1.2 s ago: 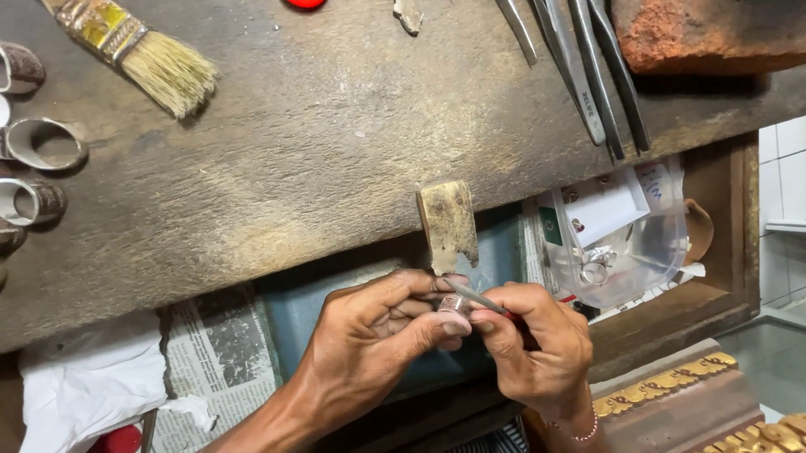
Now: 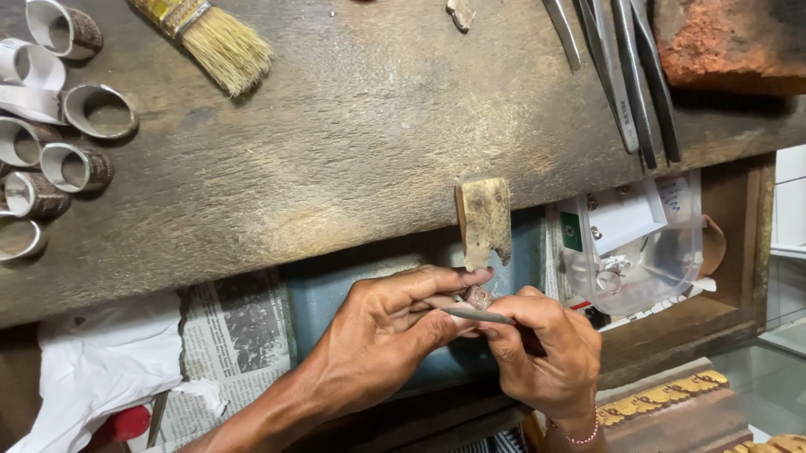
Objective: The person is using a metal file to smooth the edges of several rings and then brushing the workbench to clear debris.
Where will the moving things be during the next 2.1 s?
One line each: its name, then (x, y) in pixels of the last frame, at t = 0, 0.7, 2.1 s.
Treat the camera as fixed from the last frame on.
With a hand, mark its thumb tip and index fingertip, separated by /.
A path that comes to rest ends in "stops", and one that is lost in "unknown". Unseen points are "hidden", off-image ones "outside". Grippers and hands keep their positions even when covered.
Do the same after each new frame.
slim metal file: (485, 316) (492, 300) (497, 304)
left hand: (462, 321)/(484, 284) (468, 315)/(464, 287) (494, 339)/(474, 296)
right hand: (491, 321)/(492, 309) (497, 311)/(504, 293) (504, 318)/(507, 299)

